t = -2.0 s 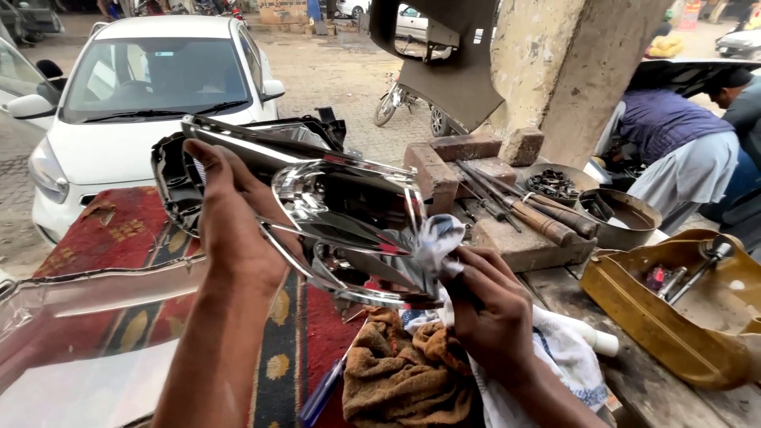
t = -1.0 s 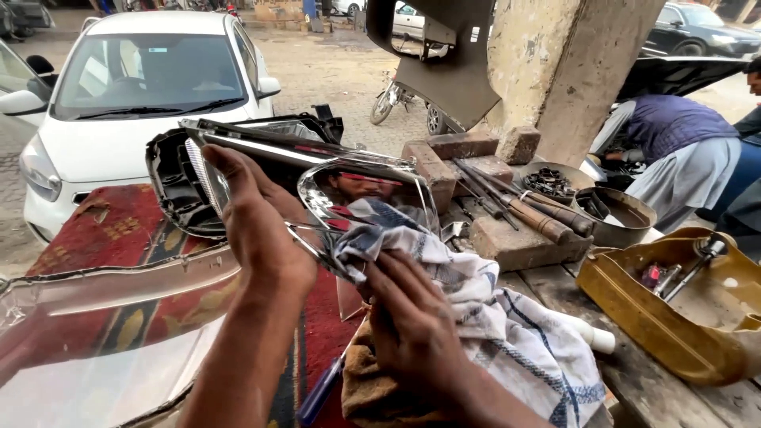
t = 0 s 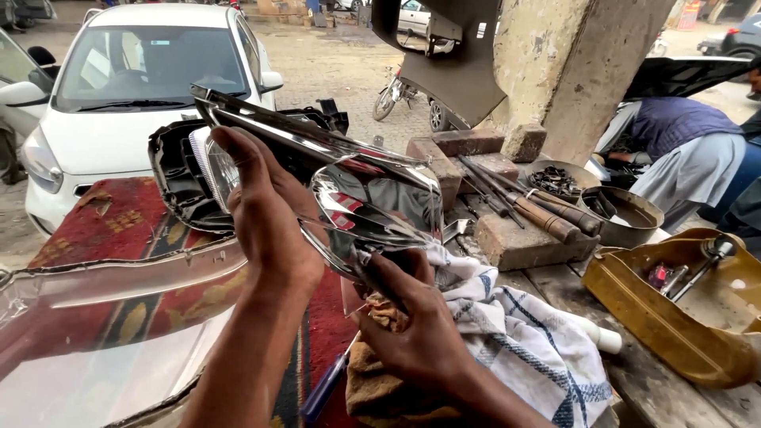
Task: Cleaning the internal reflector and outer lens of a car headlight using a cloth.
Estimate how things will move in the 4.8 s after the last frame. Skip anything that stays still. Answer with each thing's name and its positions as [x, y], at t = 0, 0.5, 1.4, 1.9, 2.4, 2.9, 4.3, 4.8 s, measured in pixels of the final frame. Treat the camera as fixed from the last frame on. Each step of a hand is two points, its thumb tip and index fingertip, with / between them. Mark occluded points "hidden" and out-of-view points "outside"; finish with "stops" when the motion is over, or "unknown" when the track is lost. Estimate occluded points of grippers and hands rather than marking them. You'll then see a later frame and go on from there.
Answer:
chrome headlight reflector: [351, 196] [331, 195] [322, 188] [329, 193] [333, 193] [353, 201] [376, 229] [359, 227]
white cloth with blue checks: [511, 333] [535, 336] [532, 332] [542, 335] [528, 326] [497, 298] [501, 319] [544, 295]
left hand: [228, 142]/[253, 112] [188, 143]/[190, 134] [163, 151]/[152, 132] [181, 150]/[173, 132] [187, 149]/[196, 128] [226, 141]/[245, 118] [255, 144]/[284, 124] [286, 134]/[350, 218]
right hand: [355, 315]/[359, 254] [422, 286]/[416, 259] [455, 279]/[443, 258] [446, 283]/[430, 265] [414, 299]/[397, 271] [522, 214]/[518, 194] [501, 223]/[491, 209] [393, 189]/[378, 169]

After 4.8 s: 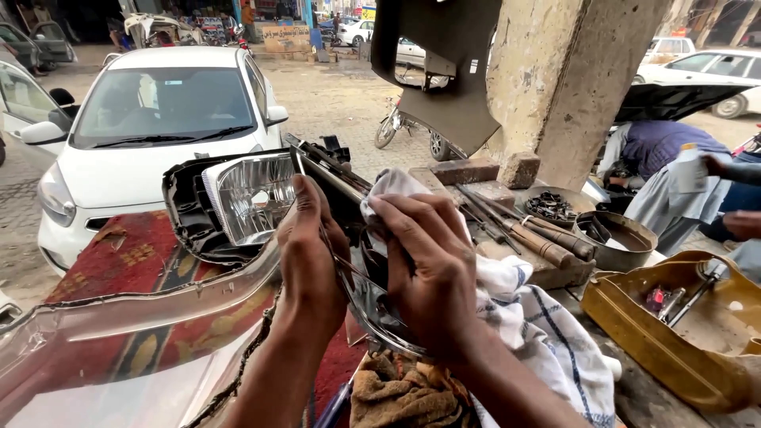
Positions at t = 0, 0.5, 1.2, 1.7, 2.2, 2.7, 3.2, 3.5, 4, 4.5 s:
chrome headlight reflector: [357, 256] [375, 262] [335, 205] [346, 211] [371, 246] [416, 274] [421, 280] [424, 272] [414, 268] [347, 237]
white cloth with blue checks: [523, 315] [525, 369] [492, 324] [489, 331] [498, 326] [568, 362] [568, 362] [568, 362] [568, 362] [502, 317]
left hand: [291, 175]/[349, 248] [283, 187]/[318, 228] [268, 190]/[307, 246] [264, 188]/[290, 250] [261, 180]/[287, 227] [294, 204]/[308, 207] [309, 208]/[317, 215] [304, 201]/[328, 209] [330, 212]/[340, 214] [236, 188]/[273, 188]
right hand: [386, 221]/[372, 204] [436, 259]/[430, 240] [348, 283]/[338, 249] [355, 308]/[342, 275] [510, 268]/[506, 260] [474, 280]/[466, 264] [470, 284]/[465, 265] [476, 283]/[472, 265] [465, 273]/[461, 263] [501, 253]/[496, 263]

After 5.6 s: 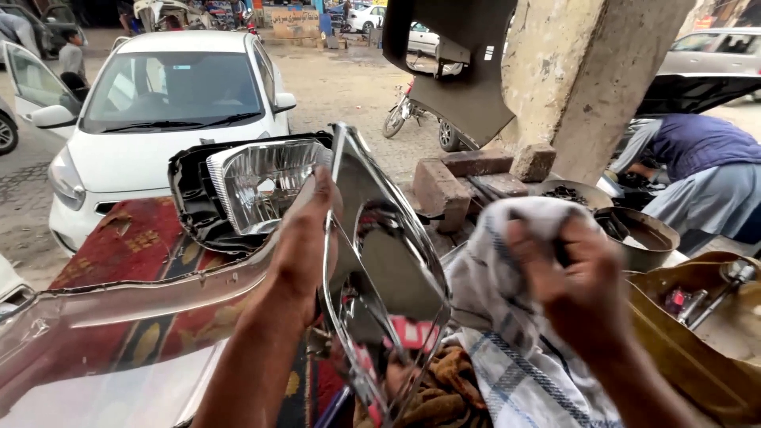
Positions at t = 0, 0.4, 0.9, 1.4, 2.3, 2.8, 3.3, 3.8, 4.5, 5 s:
chrome headlight reflector: [378, 279] [397, 340] [418, 354] [425, 356] [379, 309] [378, 327] [354, 316] [419, 325] [433, 354] [433, 354]
white cloth with blue checks: [511, 315] [498, 275] [523, 273] [542, 273] [526, 342] [534, 336] stops
small clear ribbed lens: hidden hidden hidden hidden hidden hidden [405, 230] [485, 170] [464, 153] [384, 193]
left hand: [323, 169]/[321, 170] [376, 187]/[426, 210] [400, 199]/[424, 256] [401, 205]/[398, 259] [336, 185]/[340, 161] [370, 216]/[370, 261] [341, 198]/[332, 252] [391, 210]/[399, 262] [505, 194]/[432, 169] [420, 185]/[382, 162]
right hand: [513, 230]/[510, 224] [402, 254]/[400, 195] [402, 244]/[418, 195] [428, 237]/[419, 187] [538, 253]/[539, 291] [441, 241]/[450, 222] [383, 251]/[414, 254] [473, 185]/[500, 170] [461, 239]/[495, 185] [506, 242]/[505, 210]

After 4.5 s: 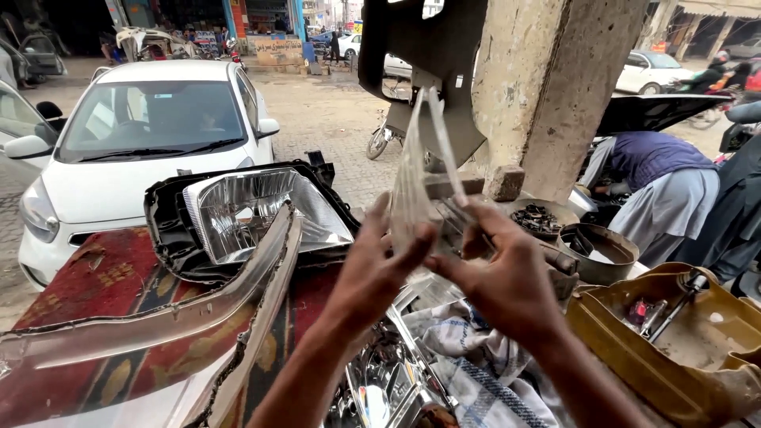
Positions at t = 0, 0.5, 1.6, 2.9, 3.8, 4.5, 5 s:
white cloth with blue checks: [476, 363] [476, 363] [491, 342] [469, 360] [459, 400] [483, 383] [492, 372]
small clear ribbed lens: [422, 184] [351, 223] [380, 268] [398, 294] [375, 280] [379, 265] [385, 277]
left hand: [452, 224]/[396, 198] [380, 216]/[352, 192] [343, 219]/[379, 186] [385, 216]/[404, 201] [358, 213]/[377, 195] [366, 205]/[397, 192] [387, 203]/[406, 216]
right hand: [424, 264]/[454, 212] [466, 265]/[466, 235] [505, 273]/[505, 288] [414, 262]/[402, 244] [405, 275]/[392, 265] [365, 281]/[353, 273] [370, 261]/[360, 240]

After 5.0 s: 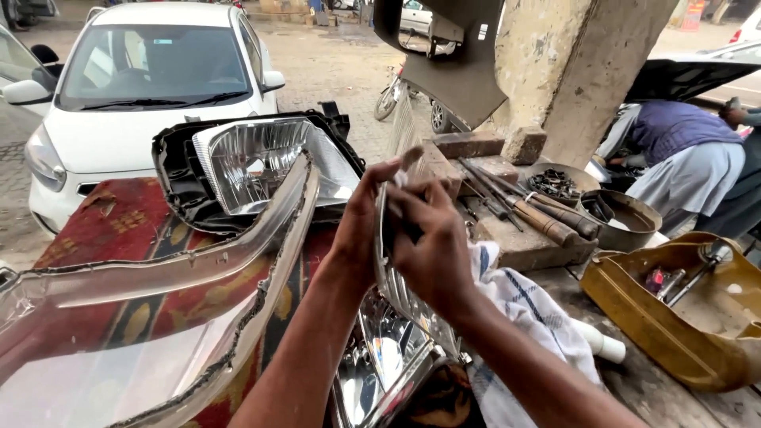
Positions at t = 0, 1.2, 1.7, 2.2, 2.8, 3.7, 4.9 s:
white cloth with blue checks: [523, 327] [510, 343] [537, 327] [550, 339] [528, 373] [545, 335] [552, 344]
small clear ribbed lens: [404, 232] [428, 257] [413, 252] [405, 232] [402, 226] [433, 216] [423, 228]
left hand: [410, 154]/[429, 168] [431, 179]/[443, 189] [419, 164]/[440, 172] [402, 166]/[424, 150] [390, 165]/[417, 136] [441, 168]/[450, 147] [419, 175]/[426, 138]
right hand: [386, 215]/[377, 194] [437, 157]/[438, 136] [402, 221]/[391, 210] [413, 255]/[418, 229] [450, 312]/[425, 307] [430, 172]/[428, 149] [418, 279]/[411, 260]

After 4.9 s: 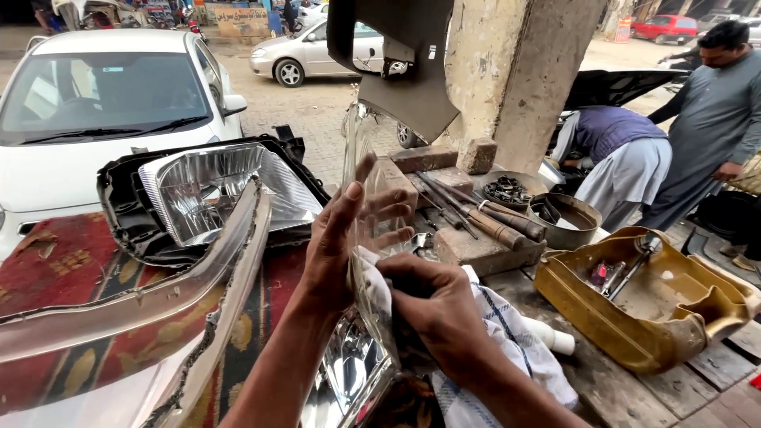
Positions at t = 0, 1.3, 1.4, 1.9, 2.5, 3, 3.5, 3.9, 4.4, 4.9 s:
white cloth with blue checks: [499, 345] [508, 355] [501, 349] [486, 369] [499, 360] [500, 352] [502, 354] [485, 377] [480, 350] [473, 376]
small clear ribbed lens: [371, 244] [348, 226] [344, 228] [358, 232] [370, 238] [357, 232] [361, 235] [361, 233] [345, 217] [370, 224]
left hand: [357, 194]/[371, 156] [321, 177]/[330, 138] [319, 179]/[327, 145] [331, 179]/[334, 149] [365, 187]/[370, 155] [350, 183]/[351, 140] [352, 187]/[353, 145] [342, 181]/[345, 146] [318, 166]/[328, 144] [364, 185]/[364, 142]
right hand: [370, 295]/[363, 276] [387, 281]/[386, 258] [388, 301]/[382, 282] [421, 332]/[419, 326] [402, 255]/[394, 234] [390, 284]/[387, 272] [398, 315]/[397, 312] [412, 343]/[421, 341] [485, 296]/[477, 294] [424, 319]/[421, 306]

